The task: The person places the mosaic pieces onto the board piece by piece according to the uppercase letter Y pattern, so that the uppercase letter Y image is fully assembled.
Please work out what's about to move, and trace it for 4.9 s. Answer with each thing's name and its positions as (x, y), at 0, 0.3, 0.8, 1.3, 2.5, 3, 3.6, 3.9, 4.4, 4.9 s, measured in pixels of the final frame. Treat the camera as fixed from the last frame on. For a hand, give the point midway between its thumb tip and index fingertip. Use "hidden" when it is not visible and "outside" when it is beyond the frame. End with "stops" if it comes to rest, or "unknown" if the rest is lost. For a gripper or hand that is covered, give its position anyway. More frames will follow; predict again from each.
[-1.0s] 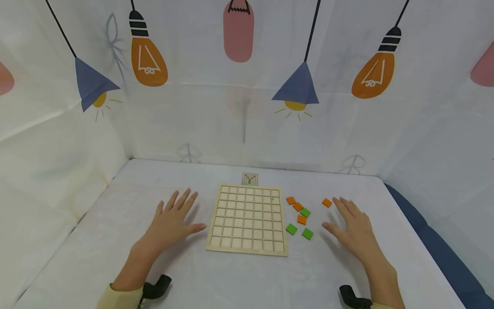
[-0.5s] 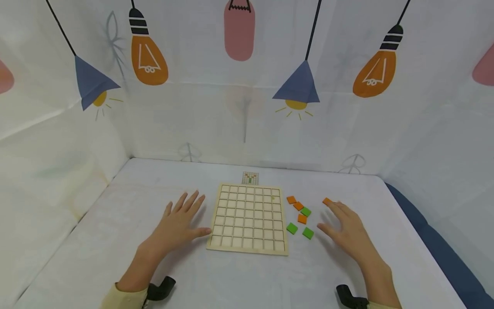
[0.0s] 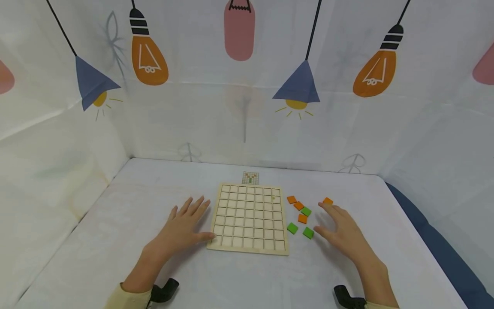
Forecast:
right hand: (320, 218) (316, 222) (312, 228) (311, 233) (312, 237) (309, 236) (310, 238) (311, 238) (311, 239) (312, 235)

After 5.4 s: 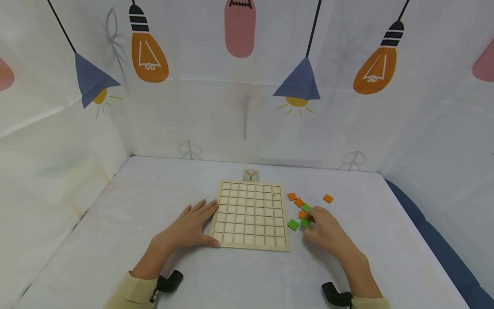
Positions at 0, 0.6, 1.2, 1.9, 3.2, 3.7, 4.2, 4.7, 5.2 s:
green square mosaic tile: (305, 223) (299, 221) (290, 221) (278, 221) (259, 228) (255, 228) (253, 228) (250, 228) (249, 228)
right hand: (310, 228) (302, 225) (293, 225) (282, 227) (262, 233) (259, 234) (257, 235) (255, 234) (253, 233)

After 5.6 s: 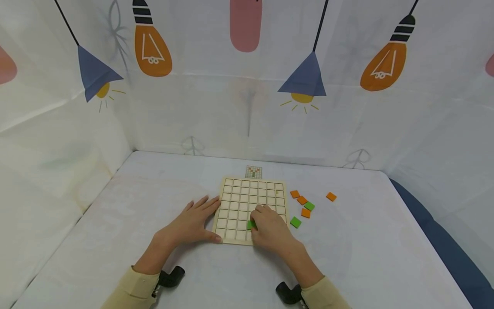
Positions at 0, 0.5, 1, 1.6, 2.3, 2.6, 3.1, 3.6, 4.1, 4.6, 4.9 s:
right hand: (255, 229) (253, 229) (252, 229) (261, 222) (272, 220) (279, 219) (289, 220) (296, 223) stops

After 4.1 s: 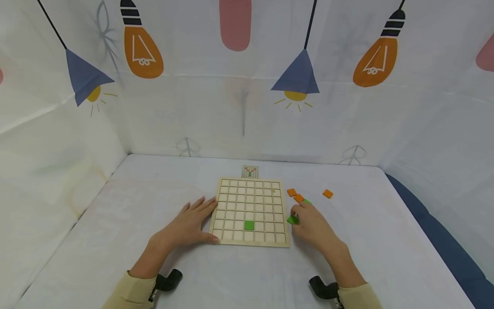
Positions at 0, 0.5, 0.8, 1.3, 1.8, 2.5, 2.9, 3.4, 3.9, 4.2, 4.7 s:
green square mosaic tile: (293, 220) (292, 219) (293, 219) (294, 220) (293, 221) (292, 216) (290, 214) (284, 214) (277, 214) (272, 214) (263, 216)
right hand: (296, 223) (295, 222) (293, 222) (296, 223) (296, 225) (295, 220) (292, 218) (286, 219) (278, 220) (273, 219) (265, 221)

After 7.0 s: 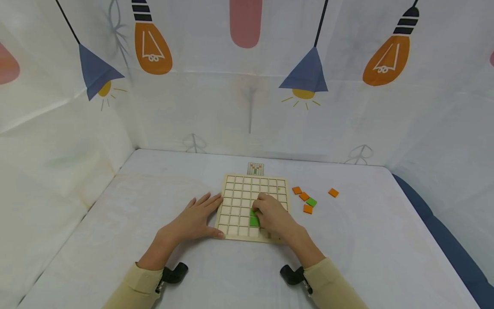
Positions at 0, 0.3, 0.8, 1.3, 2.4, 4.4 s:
right hand: (254, 215) (254, 215) (256, 216) (262, 212) (288, 200) (313, 203)

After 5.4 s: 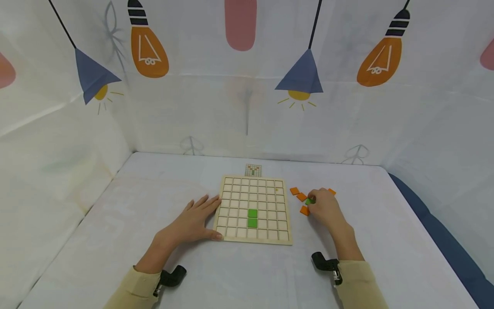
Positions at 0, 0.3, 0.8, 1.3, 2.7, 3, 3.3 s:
green square mosaic tile: (310, 202) (309, 201) (309, 200) (306, 199) (285, 196) (279, 198) (275, 198)
right hand: (313, 204) (311, 205) (311, 203) (308, 202) (287, 200) (281, 201) (276, 203)

